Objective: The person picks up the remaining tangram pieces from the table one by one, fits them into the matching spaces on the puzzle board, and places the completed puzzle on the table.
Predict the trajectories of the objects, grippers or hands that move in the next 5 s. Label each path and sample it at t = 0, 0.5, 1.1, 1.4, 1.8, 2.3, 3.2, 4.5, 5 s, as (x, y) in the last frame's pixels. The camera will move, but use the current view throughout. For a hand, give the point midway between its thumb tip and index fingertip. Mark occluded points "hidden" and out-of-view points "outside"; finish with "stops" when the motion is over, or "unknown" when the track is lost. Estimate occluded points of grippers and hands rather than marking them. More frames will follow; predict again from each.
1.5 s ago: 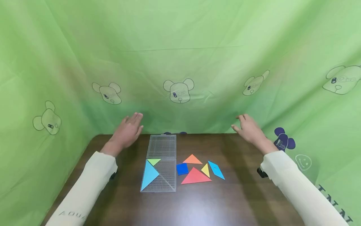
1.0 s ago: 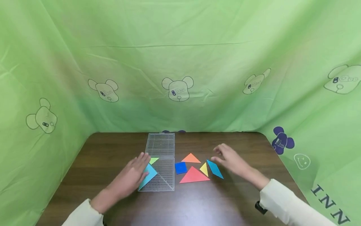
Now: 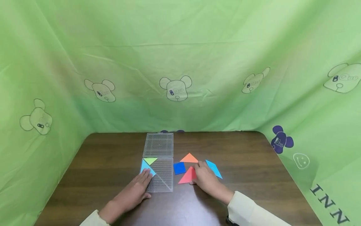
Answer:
large red triangle: (191, 176) (190, 176) (190, 177) (192, 177) (189, 171) (178, 173) (165, 181) (156, 183) (156, 185)
right hand: (195, 178) (197, 179) (196, 175) (197, 175) (196, 171) (183, 173) (171, 177) (162, 179) (161, 181)

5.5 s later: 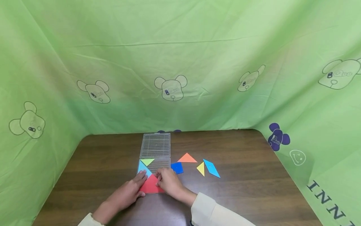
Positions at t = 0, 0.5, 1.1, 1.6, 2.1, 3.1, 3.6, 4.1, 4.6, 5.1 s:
right hand: (158, 182) (158, 184) (159, 184) (158, 184) (158, 184) (163, 180) (205, 163) (212, 167) (215, 165) (214, 159)

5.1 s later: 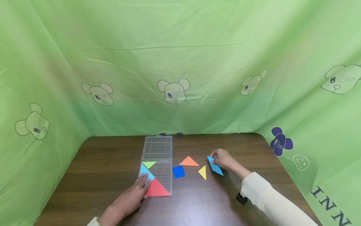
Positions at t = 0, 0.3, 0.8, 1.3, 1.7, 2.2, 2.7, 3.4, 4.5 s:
light blue parallelogram: (215, 166) (208, 163) (195, 162) (184, 165) (178, 167) (169, 175) (168, 178) (168, 181) (168, 182)
right hand: (216, 162) (209, 160) (195, 155) (185, 159) (179, 161) (170, 170) (169, 173) stops

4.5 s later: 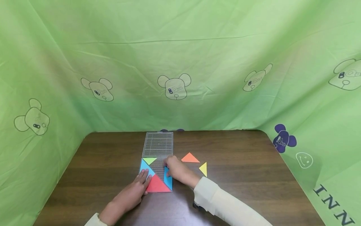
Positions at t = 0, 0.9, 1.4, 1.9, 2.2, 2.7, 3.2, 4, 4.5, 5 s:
dark blue square: (178, 169) (178, 169) (178, 169) (178, 169) (177, 168) (177, 168) (181, 167) (172, 155) (166, 158) (163, 160)
right hand: (168, 173) (167, 172) (168, 171) (177, 166) (179, 170) (179, 170) (182, 164) (178, 153) (172, 156) (169, 156)

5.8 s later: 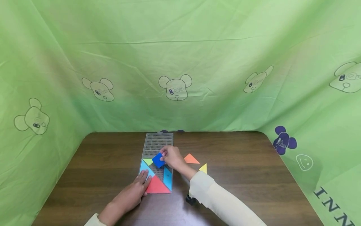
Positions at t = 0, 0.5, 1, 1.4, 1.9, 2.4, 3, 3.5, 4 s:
right hand: (164, 157) (160, 159) (160, 161) (160, 161) (161, 163) (163, 162) (160, 162) (188, 158) (203, 167)

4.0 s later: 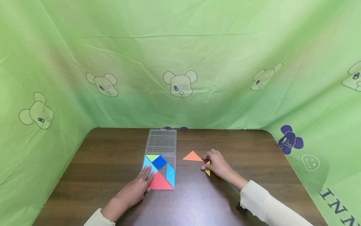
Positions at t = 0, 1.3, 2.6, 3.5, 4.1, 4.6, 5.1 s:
small yellow triangle: (208, 169) (208, 167) (184, 159) (165, 166) (163, 171) stops
right hand: (206, 165) (213, 163) (187, 155) (167, 163) (165, 167) stops

